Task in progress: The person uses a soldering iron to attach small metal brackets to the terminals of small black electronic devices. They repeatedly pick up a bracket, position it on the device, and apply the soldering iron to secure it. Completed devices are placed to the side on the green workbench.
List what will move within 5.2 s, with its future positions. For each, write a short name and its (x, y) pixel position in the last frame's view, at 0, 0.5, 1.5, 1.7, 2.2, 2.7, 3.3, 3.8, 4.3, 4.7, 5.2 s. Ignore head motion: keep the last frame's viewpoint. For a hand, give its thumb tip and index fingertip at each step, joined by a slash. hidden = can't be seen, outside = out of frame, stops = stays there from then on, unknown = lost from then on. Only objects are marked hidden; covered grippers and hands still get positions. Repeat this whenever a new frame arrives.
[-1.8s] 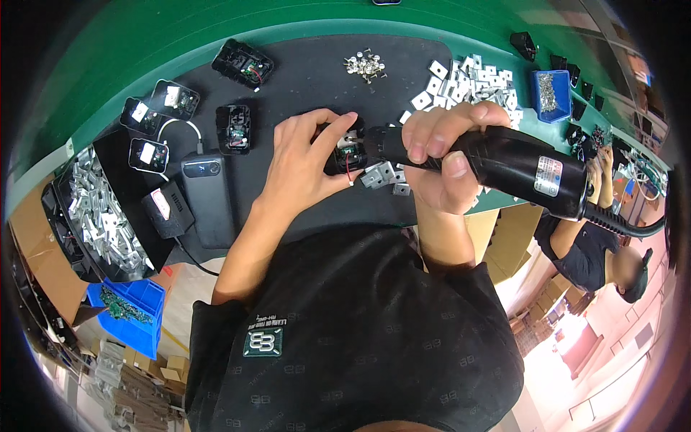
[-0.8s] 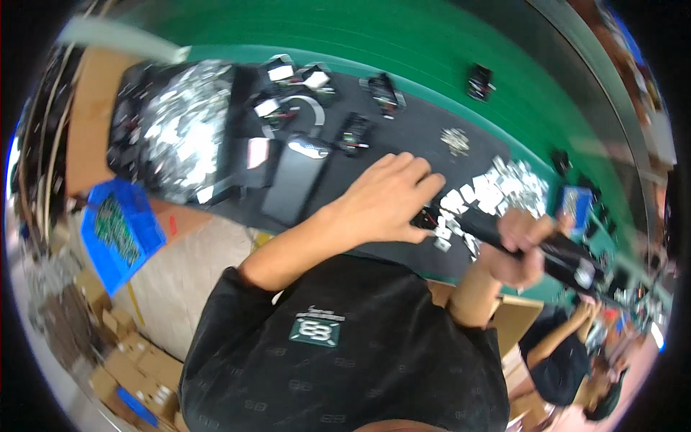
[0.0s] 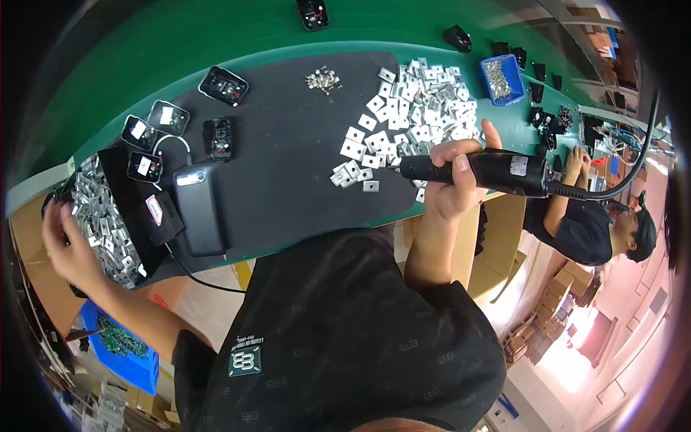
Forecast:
black corded electric screwdriver: (475, 171) (454, 164) (448, 83) (465, 101) (459, 130) (486, 138) (479, 154) (472, 152) (465, 150) (456, 146) (435, 124)
small black device housing: (312, 13) (312, 13) (312, 13) (312, 13) (282, 18) (301, 138) (301, 138) (301, 138) (301, 138) (301, 138) (302, 146)
small metal bracket: hidden (332, 176) (274, 16) (281, 16) (276, 18) (299, 137) stops
left hand: (73, 205)/(61, 200) (334, 183)/(328, 169) (266, 17)/(257, 13) (274, 17)/(264, 15) (272, 15)/(268, 3) (294, 143)/(297, 110) (339, 171)/(333, 161) (335, 179)/(323, 169) (329, 179)/(318, 168) (326, 179)/(315, 168) (305, 173)/(299, 116)
right hand: (459, 158)/(487, 122) (417, 162)/(446, 132) (426, 66)/(446, 51) (457, 92)/(467, 68) (437, 134)/(445, 100) (501, 144)/(503, 99) (506, 175)/(511, 119) (498, 175)/(500, 111) (494, 164)/(489, 102) (481, 161)/(483, 83) (415, 119)/(438, 79)

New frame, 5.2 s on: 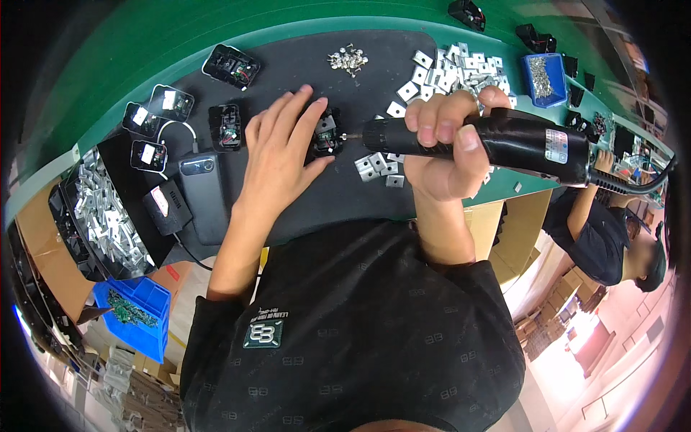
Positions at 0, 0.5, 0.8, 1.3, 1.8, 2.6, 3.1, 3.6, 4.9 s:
black corded electric screwdriver: (484, 140) (467, 128) (460, 124) (451, 117) (488, 164) (511, 177) (492, 119) (483, 102) (513, 174)
small black device housing: (325, 134) (332, 129) (333, 130) (338, 129) (65, 234) hidden hidden hidden hidden
small metal bracket: (325, 124) (332, 122) (334, 122) (336, 119) (63, 231) hidden hidden hidden hidden
small metal bracket: hidden hidden hidden hidden hidden hidden (364, 167) (205, 137) (286, 129)
left hand: (327, 161)/(323, 101) (337, 155)/(331, 99) (337, 154)/(336, 100) (344, 153)/(341, 99) (78, 219)/(54, 228) (327, 186)/(316, 166) (355, 170)/(353, 162) (205, 148)/(197, 139) (357, 169)/(355, 137)
right hand: (463, 132)/(493, 84) (426, 112)/(472, 69) (402, 108)/(447, 74) (409, 107)/(453, 60) (483, 160)/(506, 106) (498, 174)/(525, 130) (472, 100)/(504, 78) (474, 83)/(501, 61) (535, 189)/(555, 124)

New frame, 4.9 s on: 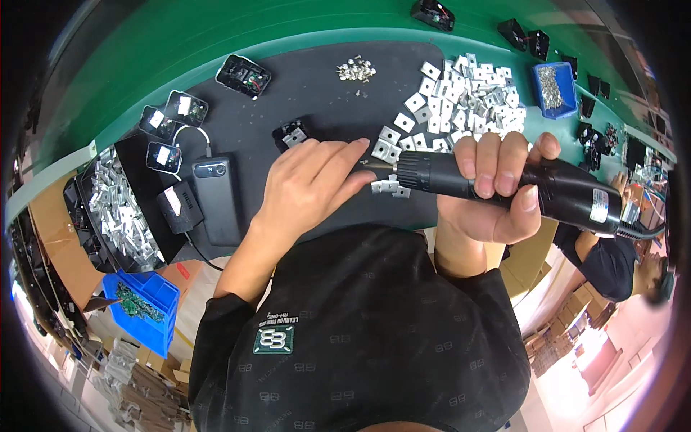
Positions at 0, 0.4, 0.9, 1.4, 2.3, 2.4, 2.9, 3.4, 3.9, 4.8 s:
black corded electric screwdriver: (513, 186) (512, 188) (499, 181) (474, 159) (439, 157) (432, 157) (522, 172) (500, 158) (520, 194) (463, 101)
small black device housing: (292, 136) (292, 136) (292, 136) (321, 157) (328, 153) (326, 153) (162, 173) (66, 202) hidden hidden
small metal bracket: (294, 137) (294, 137) (306, 144) (318, 151) (327, 148) (325, 148) hidden hidden hidden hidden
left hand: (363, 178)/(361, 147) (361, 176)/(361, 160) (354, 184)/(348, 149) (329, 178)/(316, 129) (345, 177)/(330, 127) (344, 174)/(328, 124) (182, 187)/(141, 162) (69, 197)/(56, 205) (340, 167)/(332, 150) (295, 131)/(286, 123)
right hand: (534, 201)/(556, 135) (535, 207)/(555, 135) (514, 192)/(531, 122) (457, 160)/(487, 101) (373, 155)/(406, 131) (362, 150)/(397, 128) (541, 181)/(558, 134) (502, 155)/(514, 118) (521, 192)/(540, 161) (431, 82)/(459, 59)

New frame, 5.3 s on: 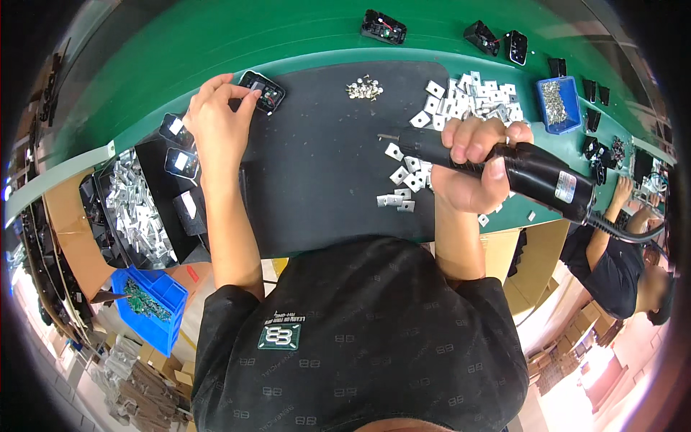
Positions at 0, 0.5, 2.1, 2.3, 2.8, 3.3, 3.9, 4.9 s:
black corded electric screwdriver: (502, 164) (507, 187) (500, 215) (494, 210) (465, 157) (444, 149) (429, 166) (523, 244)
small black device housing: (261, 92) (290, 118) (328, 147) (328, 147) (337, 161) (334, 160) (327, 164) (91, 202)
small metal bracket: (255, 91) (295, 118) (328, 149) (332, 151) (338, 154) (337, 154) hidden hidden
left hand: (253, 92)/(240, 91) (285, 113)/(276, 98) (365, 197)/(364, 180) (358, 210)/(339, 154) (346, 180)/(335, 133) (346, 180)/(336, 132) (340, 177)/(324, 134) (104, 185)/(89, 180)
right hand: (496, 168)/(516, 127) (501, 206)/(522, 156) (523, 254)/(540, 195) (510, 246)/(526, 186) (418, 156)/(445, 116) (396, 149)/(421, 116) (405, 161)/(433, 124) (528, 247)/(562, 213)

